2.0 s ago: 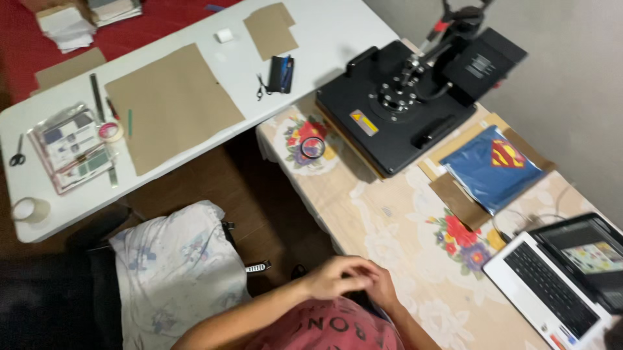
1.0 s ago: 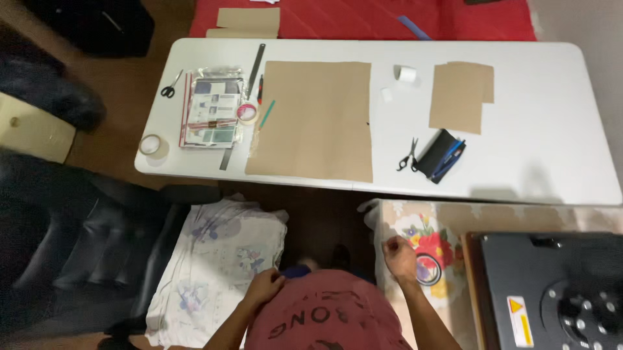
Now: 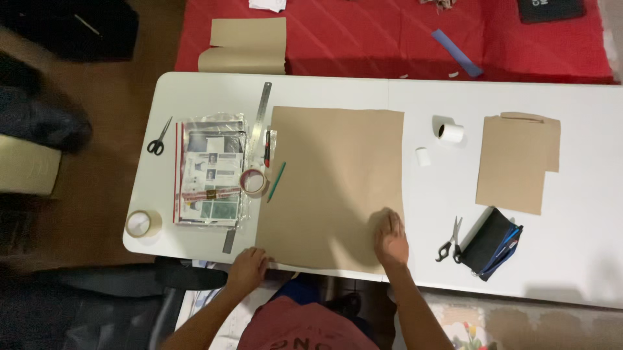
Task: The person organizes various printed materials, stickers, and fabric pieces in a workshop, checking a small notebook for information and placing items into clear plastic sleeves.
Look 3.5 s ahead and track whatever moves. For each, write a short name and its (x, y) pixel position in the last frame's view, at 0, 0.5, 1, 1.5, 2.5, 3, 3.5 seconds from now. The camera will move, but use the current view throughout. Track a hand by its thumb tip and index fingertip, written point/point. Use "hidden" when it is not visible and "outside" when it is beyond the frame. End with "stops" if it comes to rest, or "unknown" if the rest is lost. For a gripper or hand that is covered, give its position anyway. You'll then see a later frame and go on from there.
left hand: (266, 261)/(264, 258) (275, 231)/(279, 213) (270, 234)/(275, 216) (271, 240)/(272, 221) (271, 248)/(272, 231) unknown
right hand: (379, 228)/(386, 209) (381, 232)/(382, 229) (381, 237)/(379, 232) (386, 242)/(395, 236) (418, 246)/(426, 240) (423, 233)/(425, 234) (403, 235)/(409, 229)

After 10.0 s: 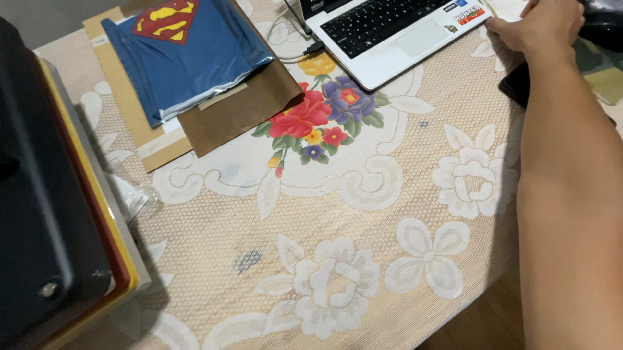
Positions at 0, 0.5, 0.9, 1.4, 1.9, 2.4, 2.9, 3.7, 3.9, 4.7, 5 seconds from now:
small spiral notebook: (506, 10) (578, 6) outside hidden hidden hidden hidden hidden hidden hidden hidden
right hand: (487, 17)/(524, 26) (537, 47)/(613, 18) outside unknown

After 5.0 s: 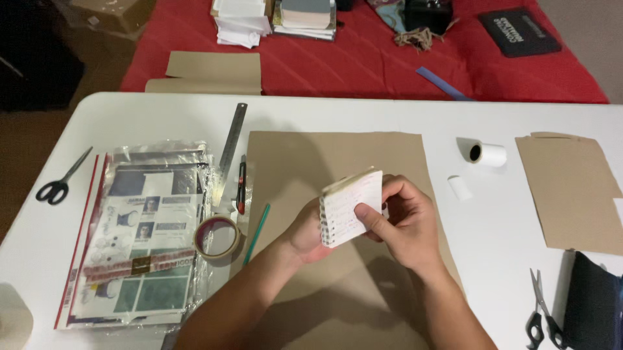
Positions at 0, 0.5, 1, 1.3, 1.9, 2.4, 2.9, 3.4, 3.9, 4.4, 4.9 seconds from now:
small spiral notebook: (351, 206) (368, 185) (369, 189) (369, 190) (369, 189) (371, 190) (379, 193) (411, 226) (490, 221) (496, 220) (496, 220)
left hand: (349, 185)/(376, 186) (332, 186)/(346, 180) (338, 190)/(342, 180) (333, 181)/(340, 177) (331, 183)/(334, 177) (331, 182)/(336, 177) (338, 205)/(344, 193) (361, 262)/(355, 238) (283, 287)/(281, 275) (247, 267)/(228, 230) (238, 255)/(227, 250)
right hand: (354, 210)/(374, 207) (384, 188)/(400, 192) (387, 186)/(401, 186) (385, 186)/(396, 180) (380, 192)/(395, 176) (381, 191)/(397, 175) (392, 206)/(415, 189) (430, 248)/(447, 236) (522, 241)/(527, 235) (423, 287)/(436, 271) (426, 281)/(438, 270)

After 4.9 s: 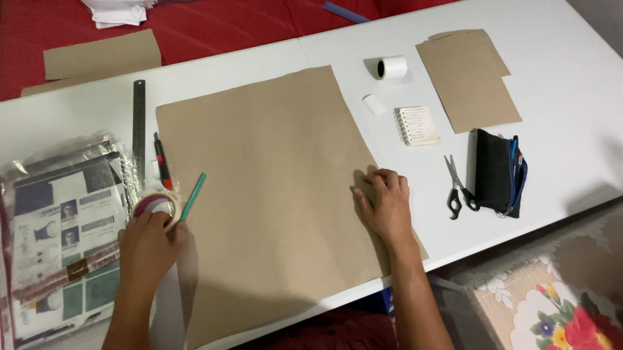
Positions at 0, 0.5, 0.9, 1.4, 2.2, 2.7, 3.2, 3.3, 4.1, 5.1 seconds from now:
masking tape roll with pink core: (157, 210) (232, 194) (376, 196) (411, 178) stops
green pencil: (193, 197) (268, 187) (403, 203) (385, 195) stops
clear plastic sleeve of printed designs: (70, 235) (70, 235) (70, 235) (70, 235) (70, 235) (70, 235) (65, 241) (73, 244) (268, 230) (294, 219)
printed sheet with ID cards and green notes: hidden hidden hidden hidden hidden hidden hidden hidden (189, 271) (274, 251)
left hand: (181, 226)/(168, 226) (256, 216)/(244, 201) (354, 260)/(344, 242) (281, 261)/(268, 251) (150, 271)/(125, 262) (154, 303)/(111, 277) (81, 316)/(99, 313) (127, 299)/(121, 290) (224, 280)/(202, 265) (254, 198)/(250, 184)
right hand: (357, 191)/(365, 179) (336, 206)/(330, 195) (389, 187)/(380, 184) (432, 166)/(439, 157) (378, 174)/(382, 163) (303, 249)/(295, 228) (224, 274)/(221, 255) (195, 268)/(189, 257) (304, 230)/(307, 201) (334, 185)/(355, 152)

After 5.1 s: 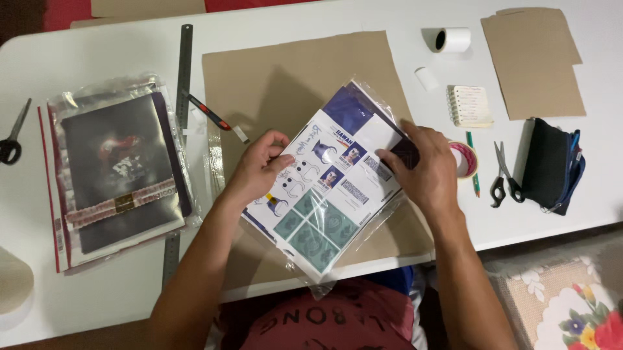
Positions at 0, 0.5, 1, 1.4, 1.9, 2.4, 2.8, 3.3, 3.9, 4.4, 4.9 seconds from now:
clear plastic sleeve of printed designs: (326, 187) (321, 188) (322, 197) (320, 194) (298, 203) (237, 202) (218, 202) (228, 178) (272, 170) (281, 175) (284, 176)
printed sheet with ID cards and green notes: (336, 202) (327, 202) (323, 212) (345, 189) (403, 109) (400, 111) (365, 140) (347, 148) stops
thin purple paper strip: hidden hidden hidden hidden (353, 76) (315, 161) (315, 161) (287, 193) (304, 48) (257, 61) (194, 110)
left hand: (291, 158)/(289, 144) (296, 149)/(308, 132) (301, 154)/(315, 138) (294, 155)/(303, 137) (271, 161)/(280, 140) (172, 201)/(168, 174) (148, 211)/(134, 191) (156, 195)/(140, 177) (193, 179)/(186, 160) (206, 178)/(202, 159) (209, 178)/(206, 159)
right hand: (377, 155)/(404, 123) (409, 154)/(399, 160) (371, 186)/(368, 186) (387, 163)/(390, 156) (471, 89)/(473, 87) (429, 65)/(434, 68) (354, 111)/(357, 99) (328, 179)/(328, 173) (372, 21)/(385, 7) (343, 40)/(351, 26) (322, 77)/(329, 74)

